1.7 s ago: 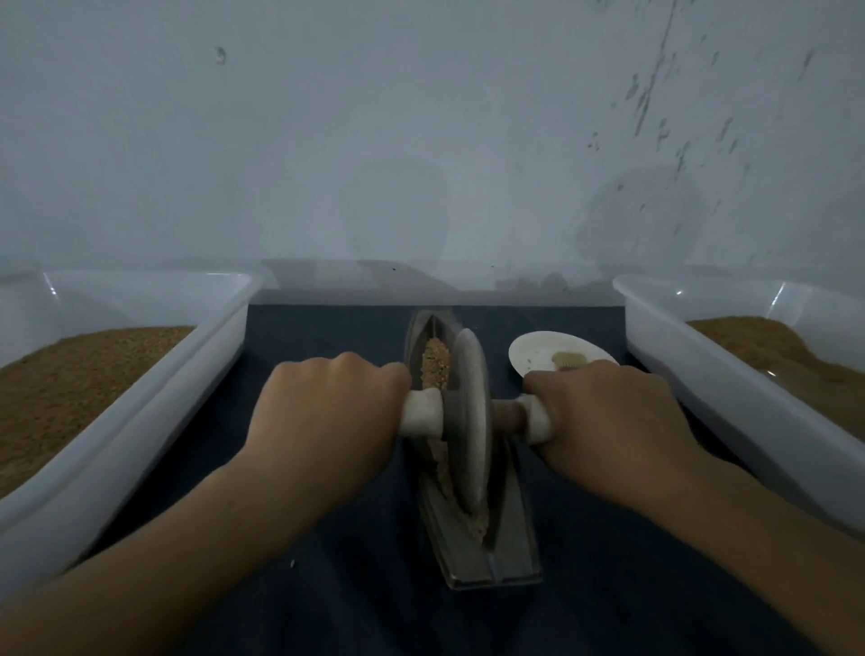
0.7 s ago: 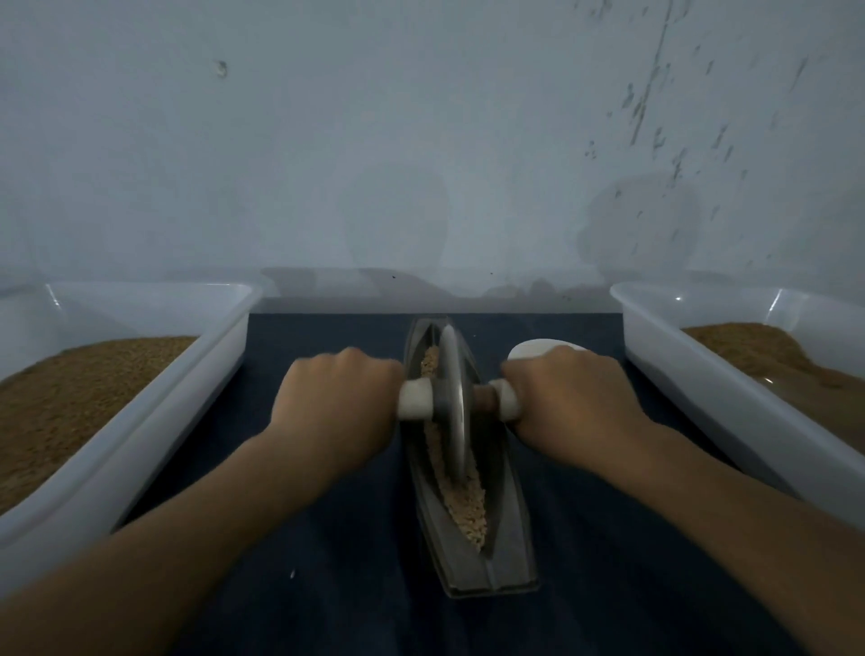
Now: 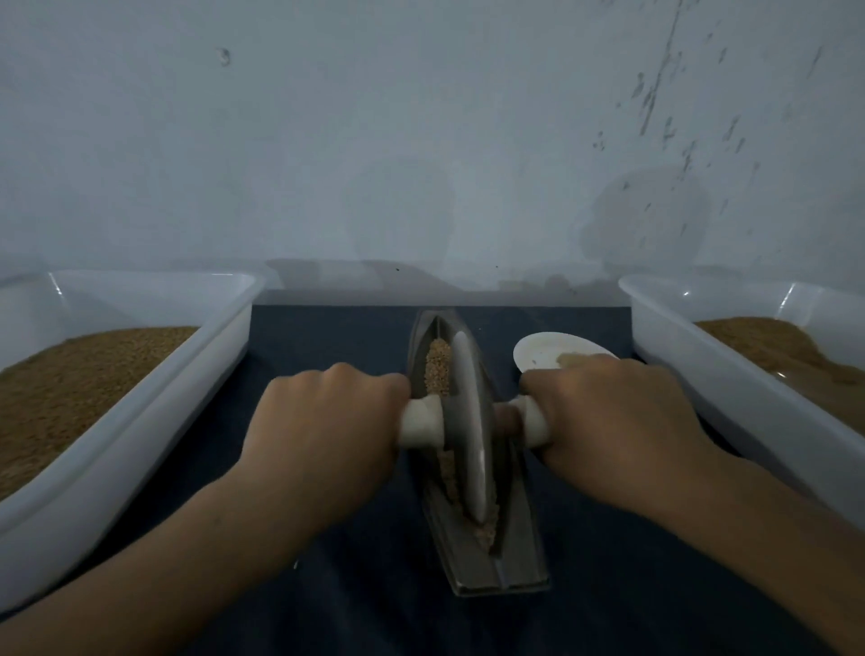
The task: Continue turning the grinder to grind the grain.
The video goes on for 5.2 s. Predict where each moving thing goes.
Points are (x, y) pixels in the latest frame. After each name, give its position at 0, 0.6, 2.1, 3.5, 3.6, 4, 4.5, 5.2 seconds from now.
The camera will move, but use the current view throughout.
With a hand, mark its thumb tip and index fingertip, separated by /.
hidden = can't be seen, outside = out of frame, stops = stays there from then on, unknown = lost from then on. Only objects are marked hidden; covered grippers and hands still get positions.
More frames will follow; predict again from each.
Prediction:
metal grinding wheel with handles: (470, 422) (467, 417) (457, 368) (458, 356) (465, 391) (457, 361) (475, 413) (456, 364)
left hand: (374, 432)/(376, 408) (374, 435)/(377, 407) (388, 368)/(389, 360) (394, 359)/(395, 351) (390, 394)/(389, 384) (392, 363)/(392, 355) (383, 417)/(383, 402) (387, 365)/(390, 359)
right hand: (545, 434)/(561, 420) (540, 426)/(552, 411) (509, 369)/(515, 361) (510, 365)/(518, 358) (522, 395)/(534, 387) (511, 365)/(519, 359) (535, 417)/(543, 401) (509, 368)/(510, 360)

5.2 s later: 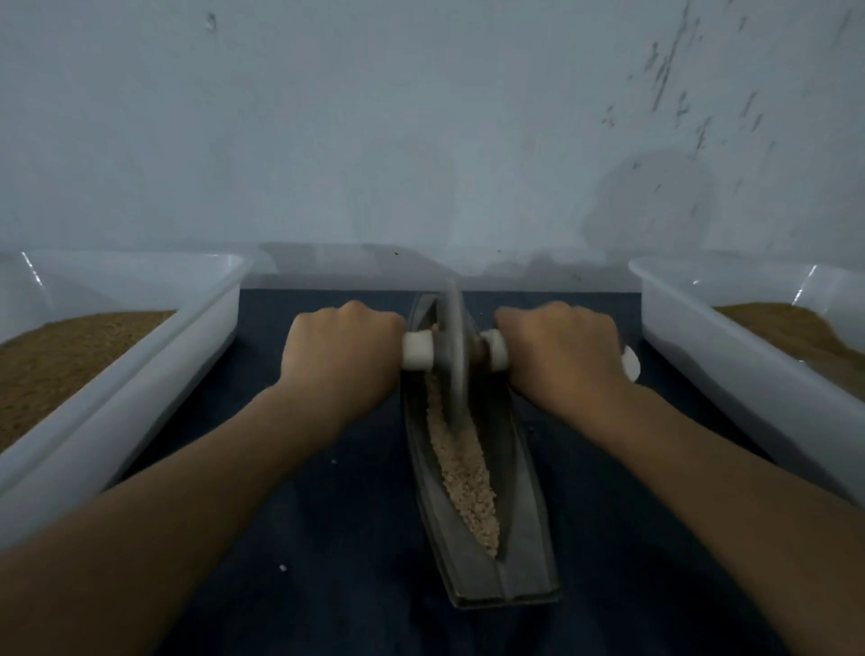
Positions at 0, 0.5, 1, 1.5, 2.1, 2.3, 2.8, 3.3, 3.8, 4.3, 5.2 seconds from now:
metal grinding wheel with handles: (456, 350) (469, 400) (485, 406) (458, 367) (452, 359) (484, 413) (473, 410) (458, 360) (458, 333) (446, 338) (458, 376)
left hand: (382, 351)/(385, 344) (370, 401)/(371, 385) (365, 419)/(370, 393) (383, 376)/(383, 366) (382, 372)/(380, 365) (371, 422)/(375, 396) (367, 429)/(366, 405) (384, 369)/(384, 359) (387, 322)/(393, 315) (382, 343)/(384, 336) (379, 383)/(378, 372)
right hand: (513, 355)/(514, 346) (540, 394)/(542, 378) (548, 417)/(559, 402) (524, 383)/(532, 370) (520, 369)/(528, 359) (554, 419)/(570, 403) (544, 417)/(563, 403) (517, 376)/(528, 367) (501, 345)/(508, 335) (501, 342)/(503, 331) (519, 381)/(529, 368)

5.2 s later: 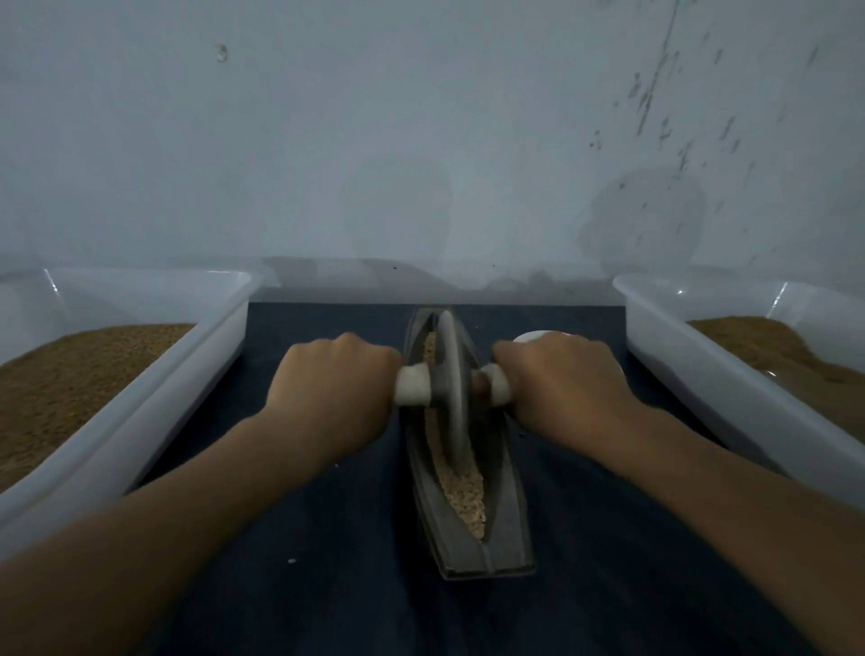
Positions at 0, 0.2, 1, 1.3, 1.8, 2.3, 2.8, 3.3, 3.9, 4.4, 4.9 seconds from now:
metal grinding wheel with handles: (453, 385) (468, 417) (452, 364) (459, 408) (441, 370) (451, 364) (454, 393) (470, 412) (463, 407) (453, 383) (445, 352)
left hand: (380, 392)/(379, 382) (367, 432)/(372, 405) (386, 360)/(387, 352) (372, 425)/(373, 407) (381, 370)/(379, 365) (380, 358)/(377, 355) (372, 410)/(369, 399) (365, 415)/(370, 394) (363, 415)/(357, 401) (369, 393)/(365, 382) (378, 357)/(372, 355)
right hand: (510, 390)/(518, 377) (542, 419)/(551, 404) (502, 373)/(507, 364) (528, 412)/(535, 397) (503, 369)/(509, 357) (510, 368)/(524, 363) (532, 395)/(540, 384) (541, 419)/(553, 408) (541, 418)/(551, 404) (521, 390)/(530, 384) (497, 360)/(511, 354)

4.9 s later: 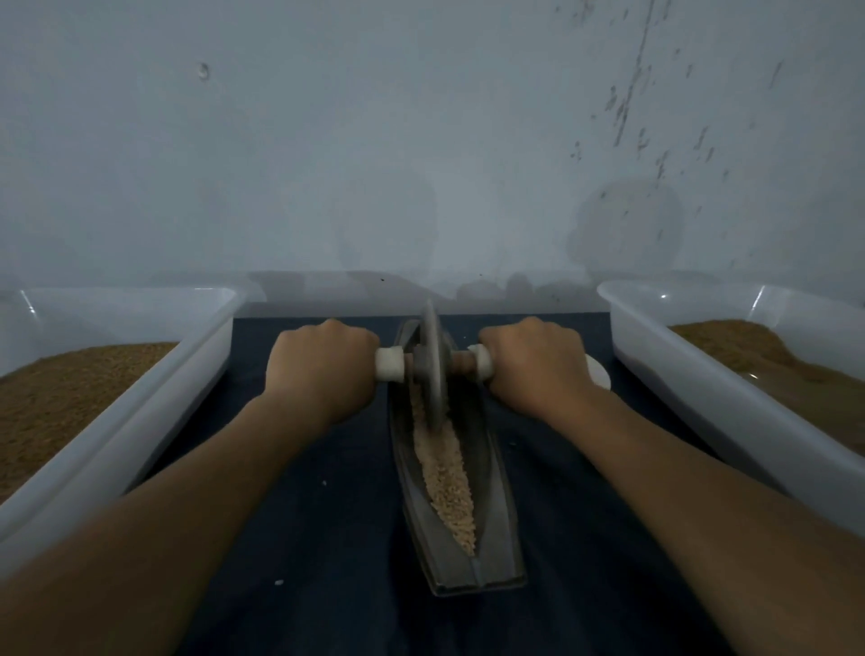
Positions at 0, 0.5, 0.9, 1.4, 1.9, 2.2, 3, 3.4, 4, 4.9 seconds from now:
metal grinding wheel with handles: (432, 364) (433, 362) (463, 428) (447, 413) (435, 387) (455, 428) (438, 379) (464, 435) (459, 437) (439, 365)
left hand: (365, 370)/(359, 369) (365, 364)/(361, 363) (344, 443)/(349, 419) (350, 431)/(348, 416) (364, 393)/(362, 388) (354, 436)/(352, 422) (367, 378)/(363, 375) (346, 451)/(349, 423) (345, 456)/(346, 430) (376, 359)/(377, 351)
right hand: (484, 370)/(497, 364) (485, 369)/(494, 360) (530, 436)/(541, 427) (519, 418)/(536, 410) (503, 386)/(510, 377) (530, 427)/(541, 417) (499, 381)/(505, 375) (542, 456)/(542, 421) (539, 453)/(546, 434) (490, 370)/(496, 368)

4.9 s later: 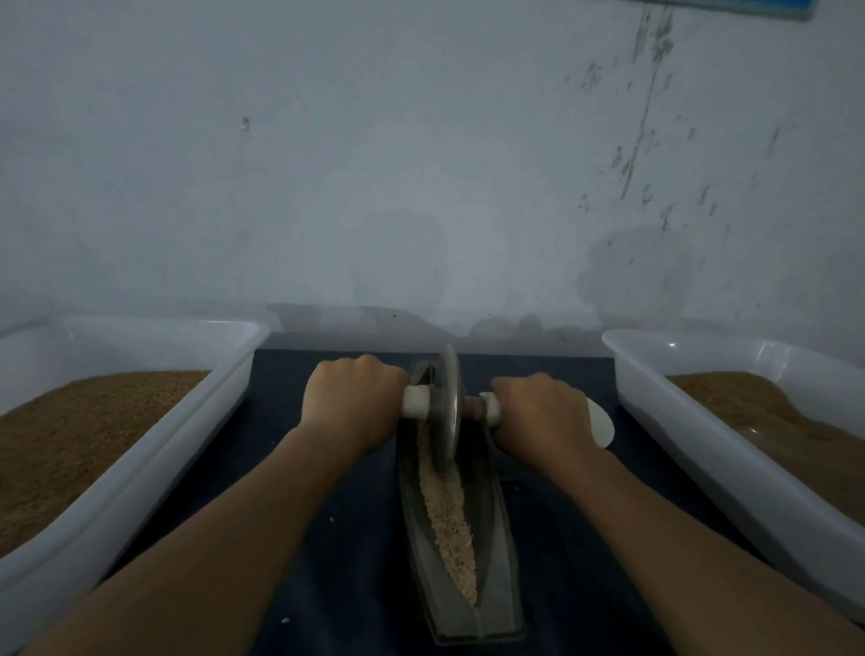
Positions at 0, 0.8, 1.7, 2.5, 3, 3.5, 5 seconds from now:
metal grinding wheel with handles: (447, 406) (449, 449) (454, 454) (437, 410) (450, 418) (460, 457) (446, 417)
left hand: (388, 398)/(389, 390) (374, 463)/(372, 450) (367, 455)/(368, 445) (377, 417)/(377, 415) (379, 415)/(378, 411) (367, 460)/(367, 440) (378, 414)/(377, 408)
right hand: (496, 413)/(502, 412) (516, 454)/(522, 447) (525, 453)/(529, 446) (502, 415)/(505, 407) (510, 429)/(521, 429) (531, 457)/(538, 449) (510, 423)/(521, 418)

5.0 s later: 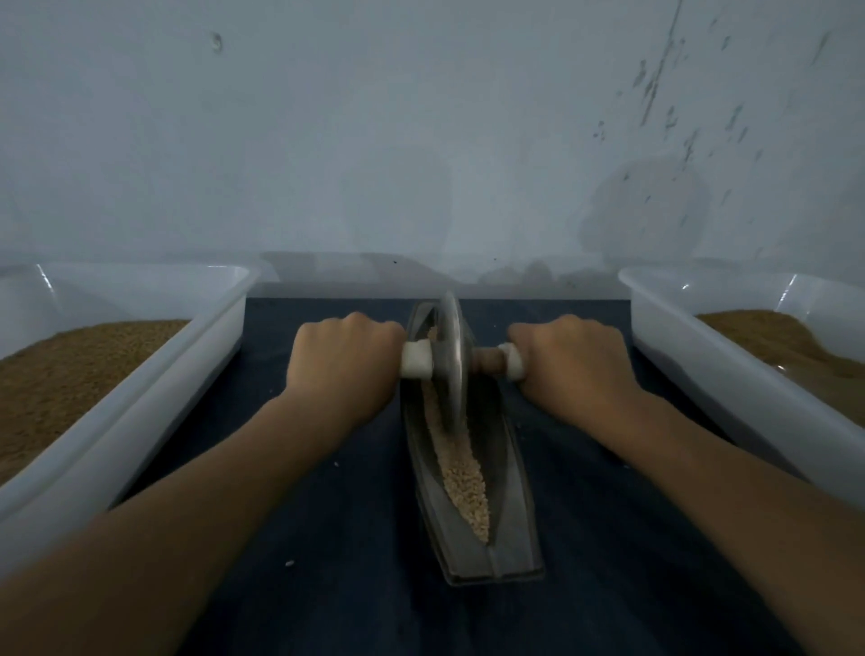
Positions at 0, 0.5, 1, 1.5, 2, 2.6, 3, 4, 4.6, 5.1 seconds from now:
metal grinding wheel with handles: (453, 360) (457, 341) (458, 355) (452, 393) (460, 400) (457, 402) (454, 350) (454, 355) (453, 370) (465, 406)
left hand: (380, 358)/(379, 352) (392, 328)/(392, 324) (382, 356)/(378, 347) (365, 404)/(368, 385) (363, 413)/(366, 394) (359, 427)/(368, 393) (389, 346)/(386, 337) (381, 363)/(373, 354) (382, 372)/(379, 364) (374, 418)/(373, 399)
right hand: (520, 365)/(533, 359) (504, 356)/(519, 354) (508, 361)/(529, 358) (540, 393)/(548, 380) (555, 403)/(566, 387) (556, 408)/(561, 390) (506, 354)/(524, 354) (512, 363)/(526, 355) (529, 380)/(536, 369) (555, 418)/(565, 397)

